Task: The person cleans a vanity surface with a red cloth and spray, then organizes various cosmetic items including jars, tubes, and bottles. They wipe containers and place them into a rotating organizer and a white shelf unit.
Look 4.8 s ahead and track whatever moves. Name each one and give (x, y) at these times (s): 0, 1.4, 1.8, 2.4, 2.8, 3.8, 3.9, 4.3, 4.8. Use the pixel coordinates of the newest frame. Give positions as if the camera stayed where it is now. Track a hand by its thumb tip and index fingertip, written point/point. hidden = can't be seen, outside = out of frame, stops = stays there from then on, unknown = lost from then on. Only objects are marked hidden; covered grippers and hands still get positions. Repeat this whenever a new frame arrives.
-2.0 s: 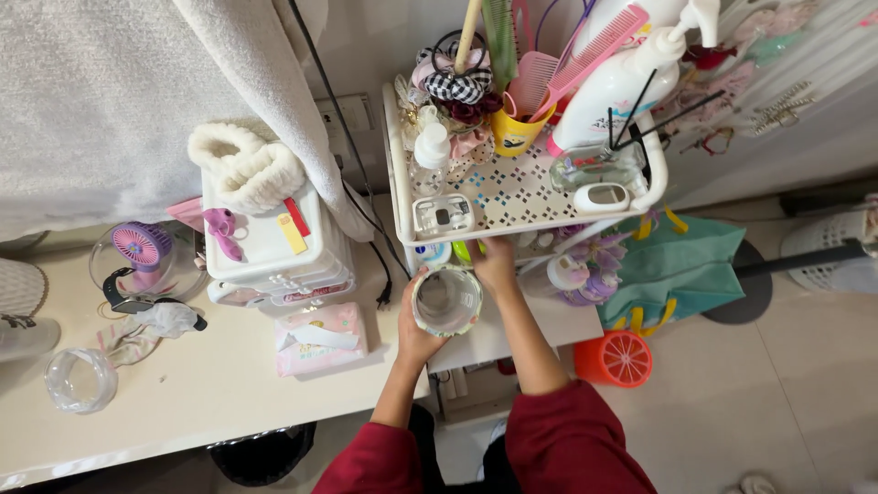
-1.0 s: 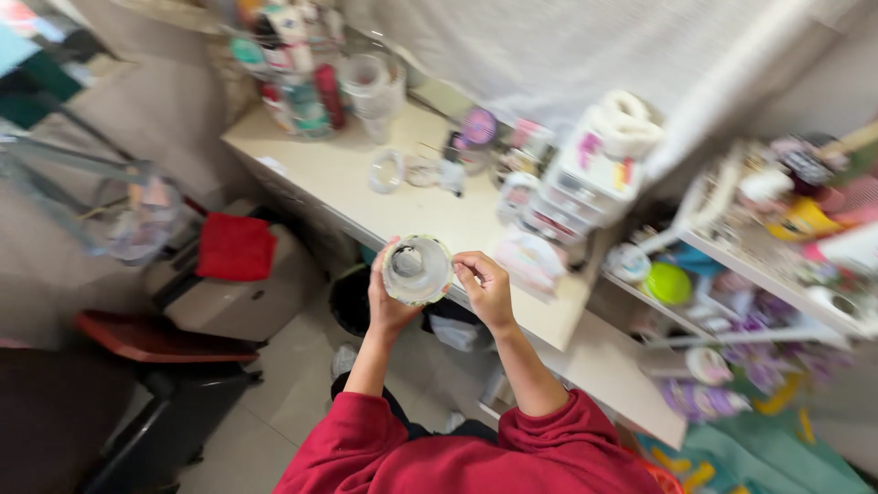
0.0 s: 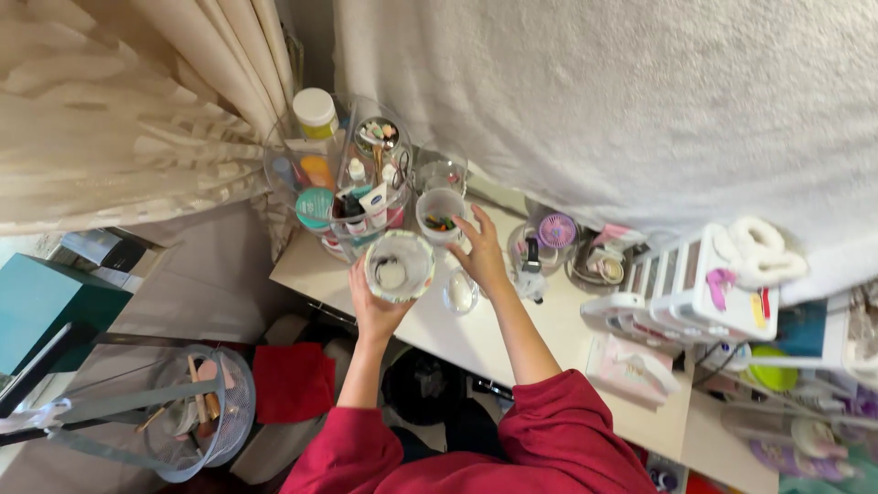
clear cup with patterned rim: (399, 266) (454, 240) (444, 227) (434, 230) (431, 247) stops
translucent white cup of colorful clips: (442, 215) (497, 198) (467, 189) (445, 202) (450, 209) (372, 285) stops
left hand: (426, 283)/(374, 247) (467, 262)/(429, 215) (474, 228)/(431, 185) (451, 237)/(427, 203) (433, 273)/(388, 238) outside outside outside outside
right hand: (447, 247)/(454, 217) (493, 239)/(516, 216) (458, 238)/(476, 197) (438, 237)/(455, 214) (439, 248)/(461, 205) outside/(22, 489) outside outside (3, 408)/outside

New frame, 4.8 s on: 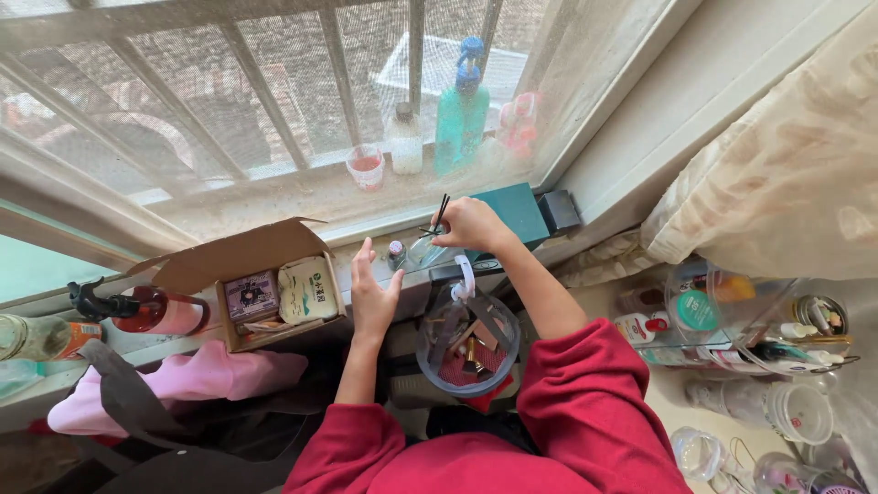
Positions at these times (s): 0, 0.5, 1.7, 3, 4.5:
glass diffuser bottle with black reeds: (427, 248) (441, 233) (576, 447) (609, 493) hidden
small bottle with pale pink cap: (397, 254) (383, 257) (543, 425) outside outside
left hand: (402, 272)/(367, 238) (394, 263)/(373, 242) (538, 428)/(541, 414) outside/(574, 484) outside
right hand: (435, 243)/(436, 225) (456, 224)/(463, 203) (572, 452)/(585, 453) outside outside

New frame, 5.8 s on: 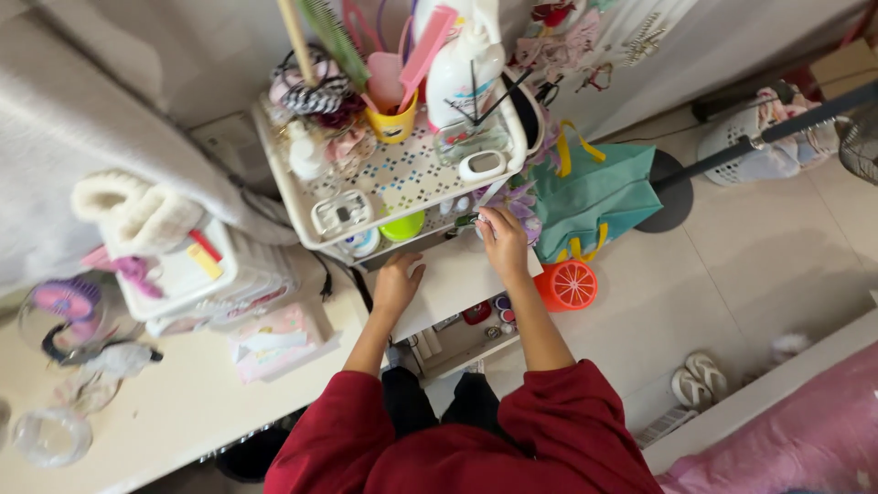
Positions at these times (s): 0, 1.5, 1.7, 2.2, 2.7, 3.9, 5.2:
left hand: (422, 267)/(419, 255) (442, 212)/(435, 200) (444, 213)/(441, 204) (443, 235)/(439, 223) (481, 344)/(473, 322) outside (755, 452)/(783, 424)
right hand: (478, 221)/(482, 208) (469, 210)/(467, 203) (465, 199)/(466, 195) (473, 226)/(473, 214) (536, 349)/(551, 335) outside (738, 459)/(726, 456)

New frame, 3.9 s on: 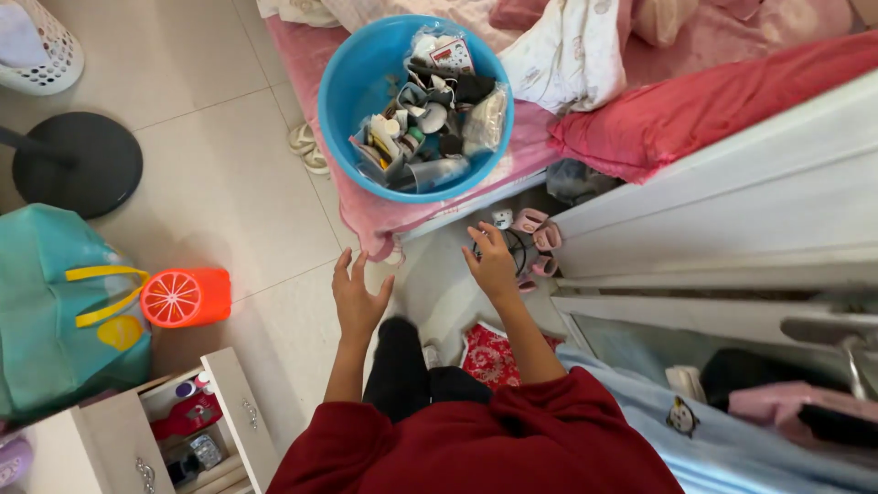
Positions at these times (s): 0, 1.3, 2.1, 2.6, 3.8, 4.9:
round white Luster case: hidden hidden (374, 180) (330, 183) outside outside
white tube with pink cap: hidden (351, 93) (351, 93) (372, 127) outside outside
left hand: (391, 279)/(364, 252) (348, 204)/(311, 171) (363, 187)/(345, 181) (332, 184)/(320, 183) outside outside
right hand: (464, 247)/(470, 227) (406, 167)/(403, 178) (388, 197)/(386, 210) (397, 163)/(400, 174) (338, 425)/(342, 425) outside

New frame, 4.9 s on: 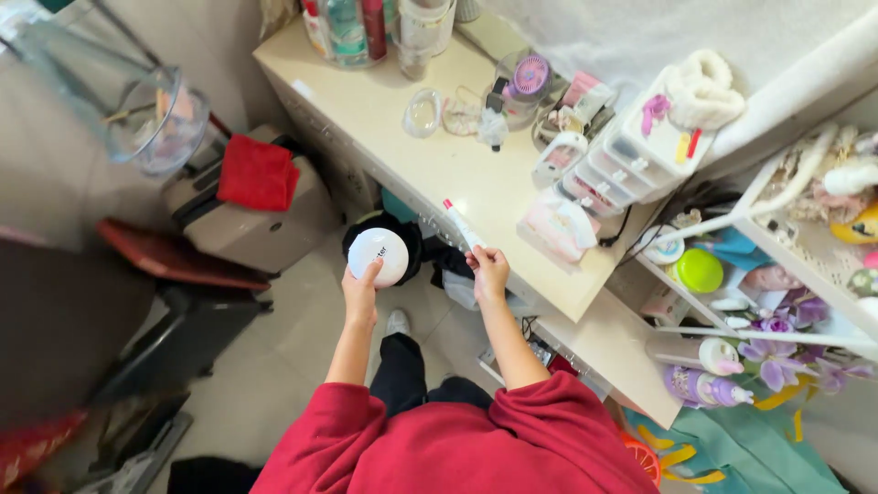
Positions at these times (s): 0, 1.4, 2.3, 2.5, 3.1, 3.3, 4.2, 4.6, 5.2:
round white Luster case: (377, 257) (223, 264) (247, 197) (302, 198) (365, 207) (357, 226) (345, 205) (340, 197) (348, 211)
white tube with pink cap: (464, 228) (466, 190) stops
red cloth: (257, 174) (257, 174) (310, 200) (296, 201) (354, 243) (366, 234) (331, 219) (338, 220) (381, 237)
left hand: (377, 260)/(369, 250) (220, 263)/(216, 262) (249, 201)/(242, 184) (294, 200)/(315, 182) (360, 207)/(380, 186) (358, 225)/(375, 200) (330, 205)/(372, 210) (326, 191)/(365, 194) (334, 197)/(365, 189)
right hand: (477, 246)/(480, 251) (284, 233)/(283, 213) (352, 211)/(348, 194) (312, 232)/(341, 182) (347, 249)/(359, 228) (374, 226)/(386, 209) (317, 252)/(342, 209) (319, 252)/(324, 214) (367, 263)/(380, 236)

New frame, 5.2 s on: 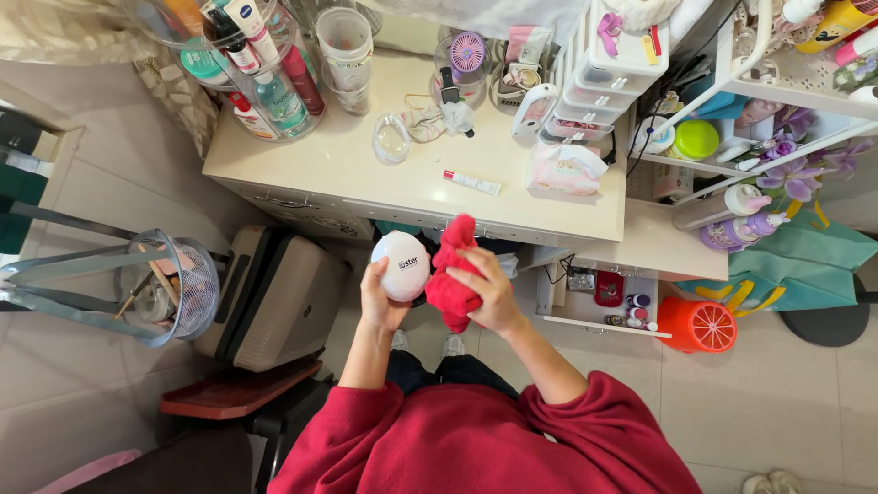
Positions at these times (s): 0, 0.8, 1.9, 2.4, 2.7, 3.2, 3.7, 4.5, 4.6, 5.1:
round white Luster case: (401, 265) (393, 259) (468, 249) (375, 233) (330, 239) (318, 200) (304, 187) (399, 169) (452, 158) (826, 122)
red cloth: (456, 273) (447, 275) (499, 269) (434, 262) (391, 196) (348, 205) (340, 174) (351, 144) stops
left hand: (384, 261)/(400, 237) (380, 261)/(385, 231) (471, 264)/(473, 231) (361, 227)/(358, 212) (315, 231)/(312, 220) (319, 197)/(300, 179) (325, 207)/(278, 166) (410, 196)/(387, 135) (454, 185)/(441, 122) (655, 153)/(655, 132)
right hand: (447, 300)/(447, 271) (442, 303)/(440, 274) (473, 284)/(492, 240) (437, 273)/(437, 246) (393, 219)/(386, 186) (352, 194)/(338, 184) (332, 168)/(344, 144) (404, 177)/(408, 156) (458, 168)/(468, 145) (823, 136)/(876, 130)

